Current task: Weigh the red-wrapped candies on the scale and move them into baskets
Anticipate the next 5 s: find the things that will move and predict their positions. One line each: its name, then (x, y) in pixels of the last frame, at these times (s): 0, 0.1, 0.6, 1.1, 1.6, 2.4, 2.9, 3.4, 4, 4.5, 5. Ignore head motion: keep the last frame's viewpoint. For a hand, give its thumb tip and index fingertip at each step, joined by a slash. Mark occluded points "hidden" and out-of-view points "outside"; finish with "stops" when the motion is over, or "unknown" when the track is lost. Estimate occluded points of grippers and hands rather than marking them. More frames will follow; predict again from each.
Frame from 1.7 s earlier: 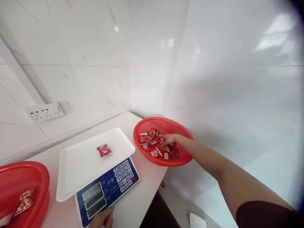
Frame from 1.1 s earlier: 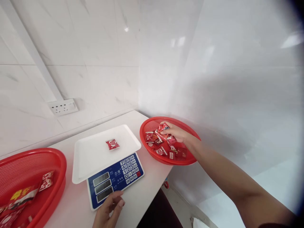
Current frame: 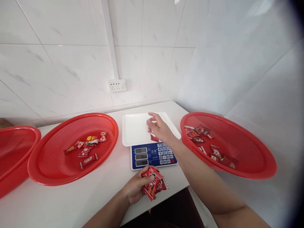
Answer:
handful of red candies: (154, 182) (154, 181) (153, 178) (151, 178) (155, 180) (155, 181) (160, 181) (148, 177) (155, 149) hidden hidden
large red packet with black character: hidden hidden (153, 176) (151, 177) (154, 181) (143, 128) stops
small red candy with pale label: hidden hidden hidden hidden hidden hidden (162, 180) (156, 130) (160, 126) stops
left hand: (155, 175)/(156, 170) (154, 176)/(156, 170) (155, 174)/(154, 167) (154, 174)/(154, 168) (152, 167)/(155, 168) (157, 174)/(159, 176) (160, 179)/(162, 184) (156, 188)/(157, 171) (160, 188)/(160, 176) (161, 192)/(162, 180) (162, 192)/(162, 181)
right hand: (148, 120)/(148, 114) (146, 119)/(147, 110) (161, 173)/(159, 167) (169, 144)/(170, 135) (158, 180)/(153, 169) (159, 179)/(154, 174) (161, 177)/(159, 173) (161, 147)/(156, 138) (159, 146)/(157, 149) (160, 125)/(158, 121) (161, 126)/(159, 122)

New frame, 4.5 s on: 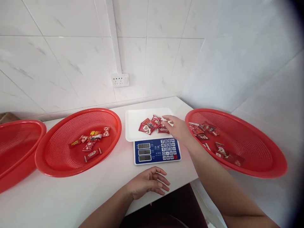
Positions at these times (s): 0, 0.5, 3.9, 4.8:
red plastic basket: (17, 152) (17, 152) hidden (82, 147)
dark red candy with white label: (146, 129) (146, 129) (146, 129) (129, 120)
right hand: (163, 121)/(162, 117) (165, 122)/(163, 118) (182, 166)/(177, 164) (184, 155)/(181, 152)

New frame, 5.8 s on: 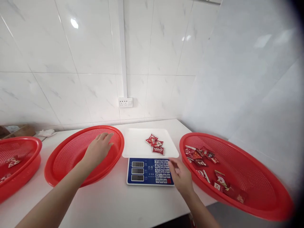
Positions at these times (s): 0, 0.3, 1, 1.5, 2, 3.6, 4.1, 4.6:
red and white candy packet: (152, 139) (152, 139) (145, 137) (76, 168) stops
oblong red candy with white lettering: (158, 150) (158, 150) (158, 150) (156, 148) (136, 134) hidden hidden hidden
small red candy with pale label: (159, 144) (159, 144) (159, 144) (157, 146) (144, 143) (106, 150) stops
left hand: (114, 142)/(116, 137) (136, 181)/(142, 179) (132, 179)/(137, 179) stops
right hand: (168, 162)/(166, 159) (150, 142)/(151, 138) (141, 137)/(140, 134) (153, 152)/(151, 143) (135, 136)/(137, 139) unknown

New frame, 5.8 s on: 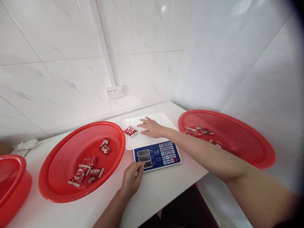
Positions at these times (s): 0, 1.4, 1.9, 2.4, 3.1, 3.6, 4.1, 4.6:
orange-red candy packet: hidden hidden hidden hidden (192, 113) (154, 126) stops
small red candy packet: hidden hidden hidden hidden hidden hidden (195, 125) (156, 136)

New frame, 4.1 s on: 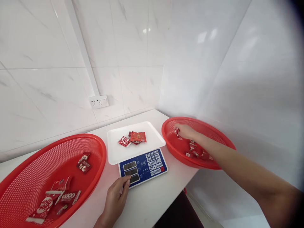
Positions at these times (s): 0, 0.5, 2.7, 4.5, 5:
small red candy packet: (177, 132) (142, 146) (137, 148) stops
right hand: (178, 132)/(174, 131) (145, 139)/(136, 135) unknown

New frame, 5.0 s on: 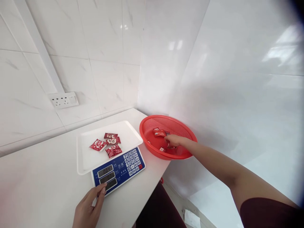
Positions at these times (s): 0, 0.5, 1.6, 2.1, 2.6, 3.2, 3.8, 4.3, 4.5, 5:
small bunch of red candies: (170, 143) (132, 139) (127, 138) (133, 140) (148, 170) (151, 153) hidden hidden hidden hidden
left hand: (104, 191)/(106, 187) (98, 192)/(102, 187) (98, 193)/(103, 187) (98, 193)/(102, 188) (100, 194)/(105, 188) (100, 193)/(105, 188) (101, 193)/(105, 188) (19, 205)/(6, 199) (27, 212)/(22, 208) (93, 149)/(103, 138)
right hand: (168, 147)/(169, 145) (127, 138)/(128, 136) (120, 133)/(122, 133) (125, 130)/(126, 130) (147, 158)/(142, 161) (150, 153)/(151, 153) (166, 140)/(158, 140) (147, 162)/(150, 171) (148, 162)/(147, 168) (149, 166)/(148, 170)

